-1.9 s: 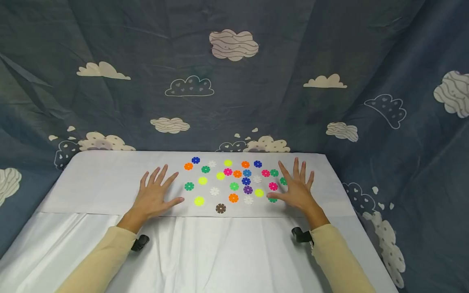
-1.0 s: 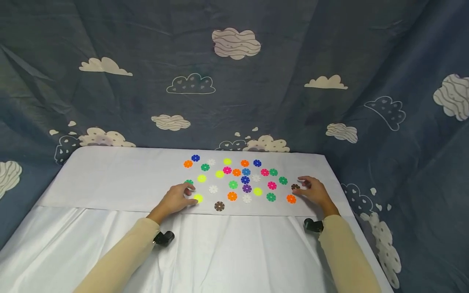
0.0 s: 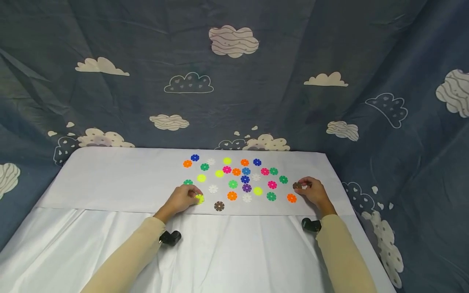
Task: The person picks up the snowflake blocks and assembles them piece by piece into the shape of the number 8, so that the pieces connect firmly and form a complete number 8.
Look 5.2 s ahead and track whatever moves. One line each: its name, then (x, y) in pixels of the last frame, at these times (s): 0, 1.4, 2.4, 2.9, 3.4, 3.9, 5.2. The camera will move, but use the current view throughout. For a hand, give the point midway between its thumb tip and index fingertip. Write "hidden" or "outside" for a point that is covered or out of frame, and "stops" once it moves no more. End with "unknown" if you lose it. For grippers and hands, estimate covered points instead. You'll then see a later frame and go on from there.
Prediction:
yellow snowflake block: (199, 199) (201, 187) (204, 182) (205, 184) (204, 186) (206, 189) (203, 200)
brown snowflake block: (298, 186) (252, 176) (206, 176) (208, 178) (205, 181) (209, 184) (203, 193)
left hand: (207, 197) (208, 183) (209, 178) (210, 180) (209, 181) (214, 181) (212, 189)
right hand: (303, 185) (260, 174) (215, 172) (216, 175) (215, 177) (219, 180) (239, 195)

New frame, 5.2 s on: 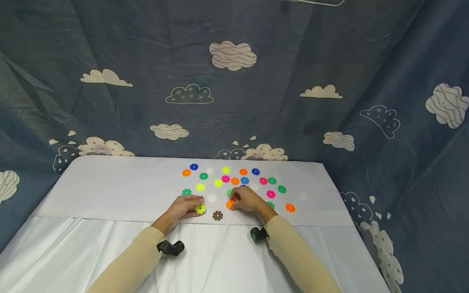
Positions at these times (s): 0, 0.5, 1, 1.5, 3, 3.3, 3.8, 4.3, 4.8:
orange snowflake block: (230, 204) (218, 195) (206, 192) (204, 194) (198, 198) stops
white snowflake block: (212, 198) (212, 198) (212, 198) (212, 198) (212, 198) (212, 198) (211, 198) (210, 195) (202, 191)
right hand: (237, 204) (225, 193) (213, 188) (211, 190) (213, 192) (219, 196) (218, 197) (217, 189) (210, 184)

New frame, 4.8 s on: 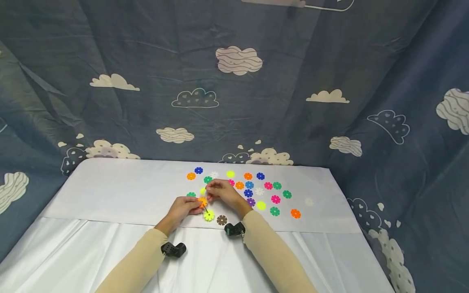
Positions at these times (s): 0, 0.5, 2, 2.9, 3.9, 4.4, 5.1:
brown snowflake block: (222, 220) (222, 220) (222, 220) (222, 220) (222, 213) (212, 193) (201, 191)
right hand: (214, 188) (212, 190) (210, 194) (210, 192) (229, 212) (219, 191) (209, 187)

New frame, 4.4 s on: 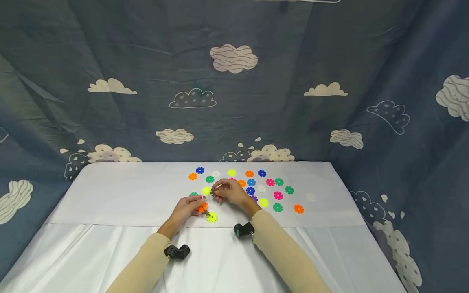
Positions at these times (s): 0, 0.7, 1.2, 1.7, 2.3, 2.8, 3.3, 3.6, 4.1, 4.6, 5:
brown snowflake block: (214, 192) (203, 191) (203, 191) (202, 194) (202, 198) stops
light green snowflake block: (239, 195) (239, 195) (239, 195) (239, 195) (239, 195) (239, 195) (238, 196) (235, 195) (213, 190) (204, 193) (201, 195)
right hand: (221, 189) (211, 186) (211, 189) (210, 191) (209, 195) (237, 191) (245, 196) (242, 194) (223, 188) (212, 187) (210, 188)

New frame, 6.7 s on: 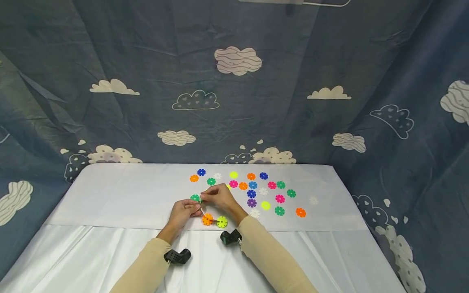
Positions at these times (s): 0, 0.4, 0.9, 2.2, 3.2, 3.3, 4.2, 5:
yellow snowflake block: (222, 221) (224, 222) (225, 223) (229, 215) (228, 218) (228, 219) (227, 207) (226, 207)
brown snowflake block: (215, 221) (217, 222) (217, 224) (222, 218) (221, 220) (221, 222) (224, 212) hidden
orange snowflake block: (207, 220) (209, 221) (210, 224) (215, 220) (214, 222) (213, 223) (218, 217) (218, 215)
white snowflake block: (203, 212) (204, 215) (204, 218) (208, 217) (206, 219) (206, 219) (211, 217) (211, 217)
brown snowflake block: (200, 207) (202, 208) (201, 212) (203, 212) (201, 213) (201, 213) (204, 217) (204, 217)
light green snowflake block: (202, 202) (202, 203) (201, 208) (201, 207) (200, 206) (201, 206) (199, 212) (199, 213)
white snowflake block: (254, 213) (254, 213) hidden (216, 195) (200, 197) (200, 199) (196, 206) (196, 206)
right hand: (209, 195) (209, 196) (217, 193) (222, 192) (208, 194) stops

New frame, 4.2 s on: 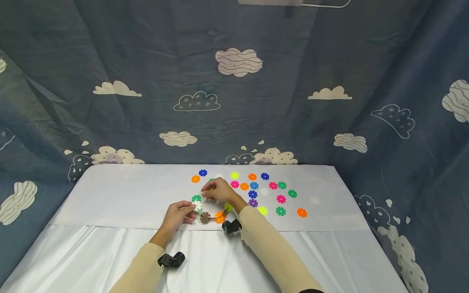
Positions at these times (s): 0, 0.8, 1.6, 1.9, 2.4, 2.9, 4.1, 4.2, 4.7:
yellow snowflake block: (262, 211) (262, 211) (262, 211) (262, 211) (262, 211) (262, 211) (263, 211) (263, 209) (227, 192)
right hand: (208, 194) (207, 196) (206, 194) (203, 193) (204, 196) (206, 193) (268, 210) (268, 208) (232, 189)

